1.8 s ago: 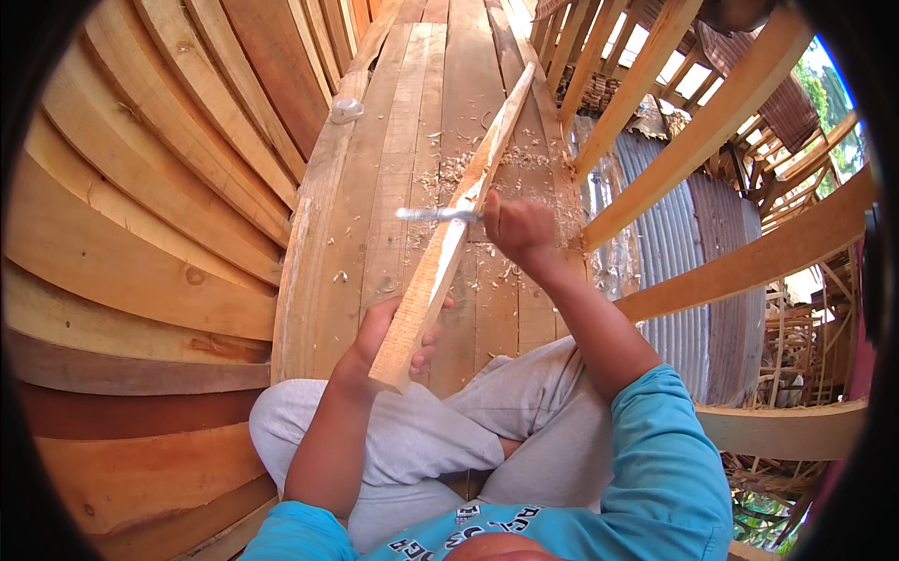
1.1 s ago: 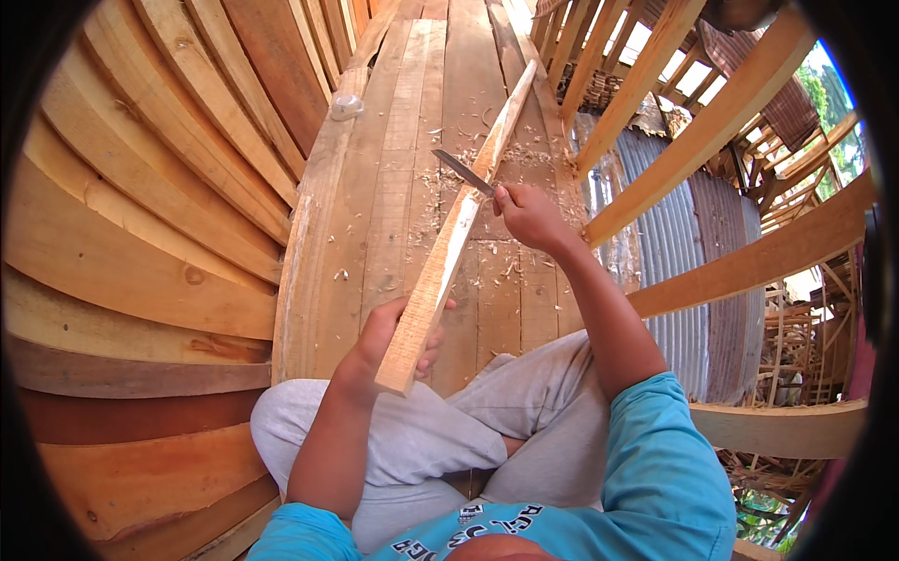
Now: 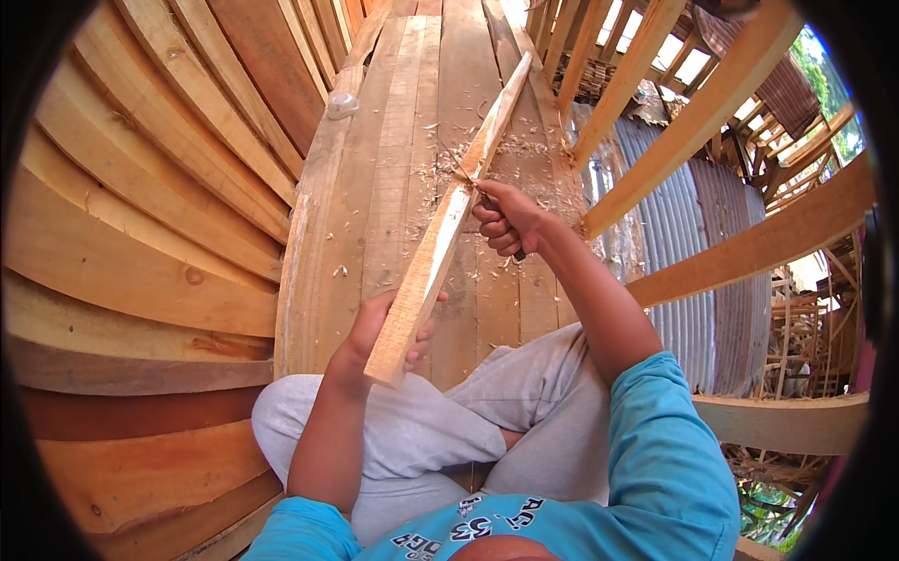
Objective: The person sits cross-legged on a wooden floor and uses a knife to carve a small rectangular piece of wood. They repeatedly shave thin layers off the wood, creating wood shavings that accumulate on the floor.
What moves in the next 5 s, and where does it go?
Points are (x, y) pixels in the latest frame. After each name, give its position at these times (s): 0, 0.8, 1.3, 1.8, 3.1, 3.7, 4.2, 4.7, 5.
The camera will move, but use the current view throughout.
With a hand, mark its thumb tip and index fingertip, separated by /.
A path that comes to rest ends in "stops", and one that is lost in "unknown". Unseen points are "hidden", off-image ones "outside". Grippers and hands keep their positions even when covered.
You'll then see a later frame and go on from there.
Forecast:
knife with dark handle: (471, 187) (532, 157) (468, 171) (480, 199) (436, 200) (451, 182) stops
left hand: (407, 287)/(446, 297) (402, 282)/(444, 291) (404, 284)/(445, 293) (403, 285)/(444, 295) (396, 277)/(441, 283) (395, 273)/(442, 279) (400, 274)/(443, 279) stops
right hand: (479, 180)/(503, 214) (533, 174)/(553, 195) (476, 186)/(493, 205) (480, 180)/(506, 212) (466, 213)/(474, 232) (472, 201)/(478, 227) stops

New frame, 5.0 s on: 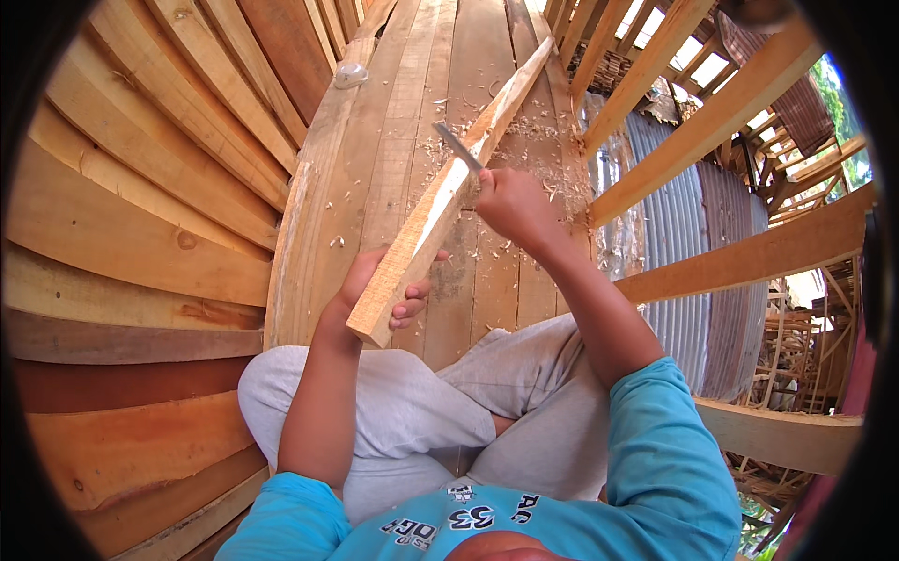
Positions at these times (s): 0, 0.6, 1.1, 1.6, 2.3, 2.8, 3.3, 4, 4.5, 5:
long tapered wooden stick: (445, 192) (439, 195) (441, 195) (443, 193) (443, 190) (448, 182) (445, 179) (467, 189) (444, 178) (471, 179)
knife with dark handle: (465, 154) (432, 170) (436, 174) (455, 171) (446, 159) (494, 125) (441, 176) (483, 161) (406, 218) (490, 153)
left hand: (403, 246)/(445, 257) (399, 246)/(445, 255) (401, 242)/(445, 254) (404, 237)/(447, 250) (404, 238)/(442, 248) (400, 233)/(441, 249) (392, 220)/(451, 241) (418, 258)/(453, 277) (394, 241)/(435, 248) (422, 253)/(460, 266)
right hand: (480, 178)/(487, 204) (465, 184)/(471, 212) (468, 185)/(474, 213) (480, 191)/(488, 214) (462, 197)/(474, 197) (509, 168)/(512, 164) (470, 198)/(477, 211) (508, 168)/(513, 201) (454, 199)/(470, 227) (525, 165)/(530, 182)

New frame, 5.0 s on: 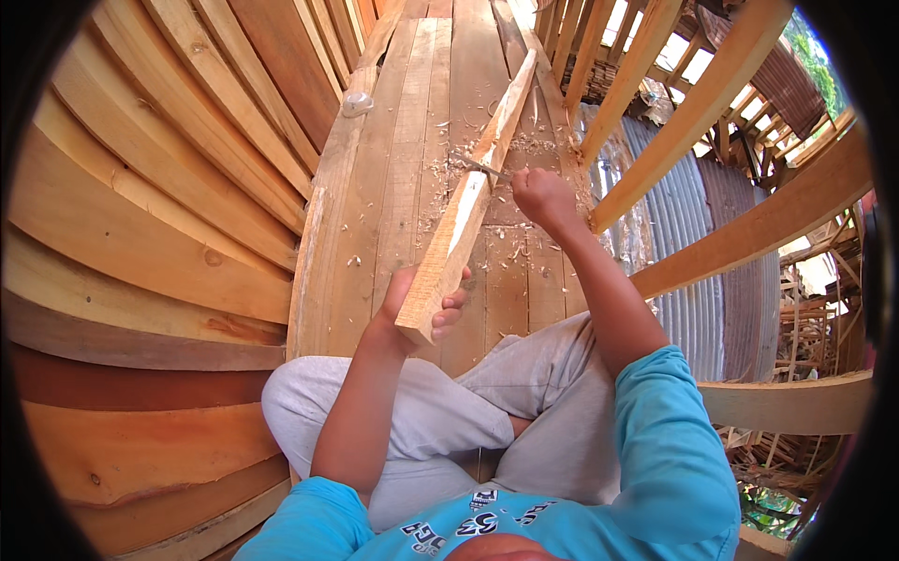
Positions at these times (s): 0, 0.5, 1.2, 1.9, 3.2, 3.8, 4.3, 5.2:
long tapered wooden stick: (471, 194) (459, 184) (477, 193) (485, 177) (472, 191) (490, 203) (481, 195) (478, 187)
knife with dark handle: (487, 170) (428, 218) (454, 234) (472, 185) (465, 184) (498, 163) (496, 172) (498, 184)
left hand: (431, 265)/(466, 273) (417, 253)/(448, 257) (445, 260)/(472, 276) (449, 243)/(475, 256) (440, 260)/(474, 269) (460, 279)/(485, 294) (450, 267)/(476, 281) (435, 257)/(462, 277)
right hand: (521, 178)/(527, 193) (467, 208)/(480, 228) (489, 224)/(501, 242) (508, 176)/(515, 192) (502, 185)/(513, 211) (531, 165)/(535, 189) (518, 179)/(523, 200) (503, 192)/(536, 220)

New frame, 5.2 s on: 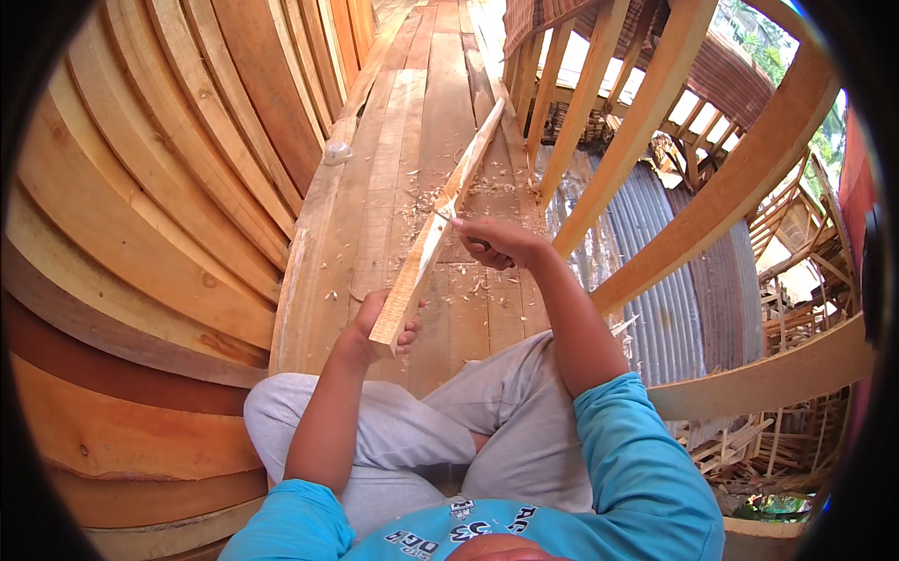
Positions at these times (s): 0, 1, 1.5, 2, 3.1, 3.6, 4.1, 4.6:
long tapered wooden stick: (437, 224) (419, 234) (418, 241) (420, 236) (410, 236) (412, 239) (421, 235) (423, 238)
knife with dark handle: (452, 220) (477, 302) (419, 365) (418, 369) (404, 252) (403, 255) (418, 238) (400, 271)
long pale wood sliver: hidden (442, 403) (443, 404) (438, 397) (489, 224) stops
right hand: (457, 228)/(487, 251) (492, 305)/(509, 302) (450, 380)/(458, 366) (454, 380)/(458, 371) (432, 243)/(446, 275) (435, 241)/(450, 263) (454, 232)/(467, 251) (444, 242)/(462, 263)

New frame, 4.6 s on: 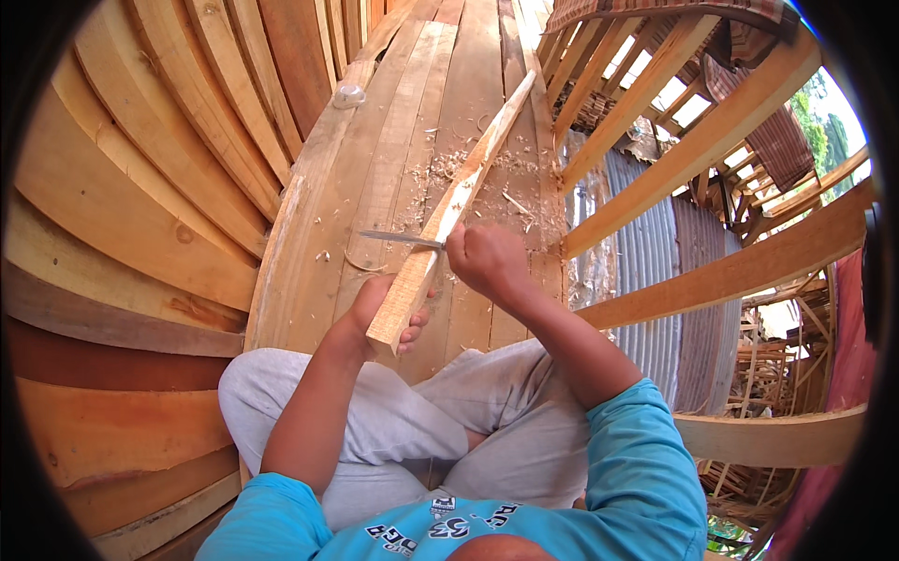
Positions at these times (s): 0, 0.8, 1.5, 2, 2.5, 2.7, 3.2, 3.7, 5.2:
long tapered wooden stick: (449, 210) (442, 208) (446, 206) (446, 205) (442, 202) (451, 205) (458, 205) (469, 201) (471, 204)
knife with dark handle: (413, 240) (434, 224) (449, 217) (447, 221) (441, 225) (462, 187) (462, 191) (515, 163) (484, 183)
right hand: (470, 216)/(483, 242) (472, 209)/(483, 237) (478, 212)/(483, 237) (477, 213)/(480, 237) (480, 210)/(479, 236) (485, 208)/(487, 229) (501, 190)/(504, 206) (529, 175)/(533, 189) (488, 186)/(506, 221)

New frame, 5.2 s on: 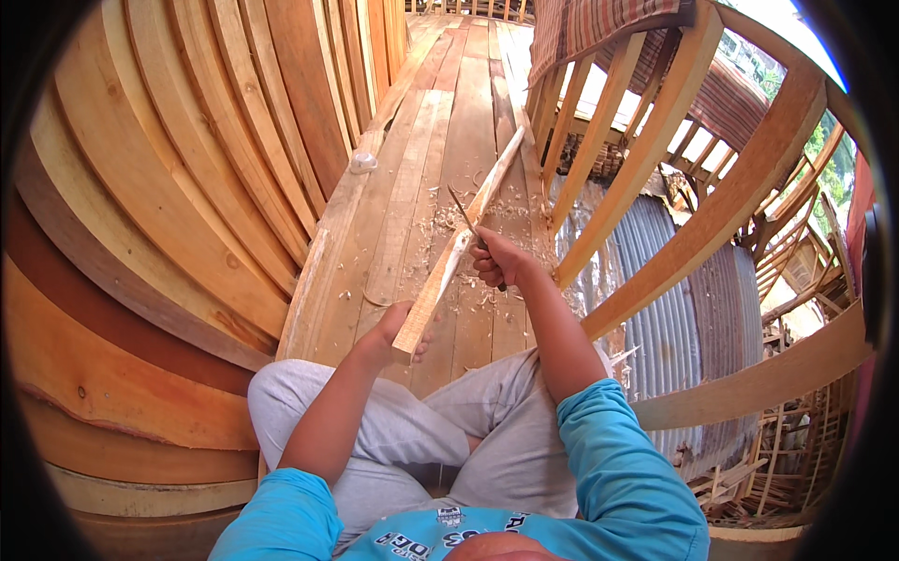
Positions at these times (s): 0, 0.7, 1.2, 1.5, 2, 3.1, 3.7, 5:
long tapered wooden stick: (458, 241) (443, 242) stops
knife with dark handle: (469, 224) (461, 238) (430, 249) (429, 261) (435, 259) (453, 235) (436, 247) (440, 273)
left hand: (420, 303)/(438, 320) (410, 292)/(432, 306) (402, 284)/(430, 294) (406, 290)/(433, 300) (407, 289)/(433, 298) (417, 291)/(443, 300) (415, 293)/(440, 303) (411, 290)/(436, 304)
right hand: (474, 227)/(491, 254) (475, 249)/(479, 251) (454, 256)/(464, 272) (457, 250)/(469, 274) (465, 244)/(474, 262) (481, 227)/(489, 246) (473, 236)/(482, 260) (473, 239)/(479, 257)

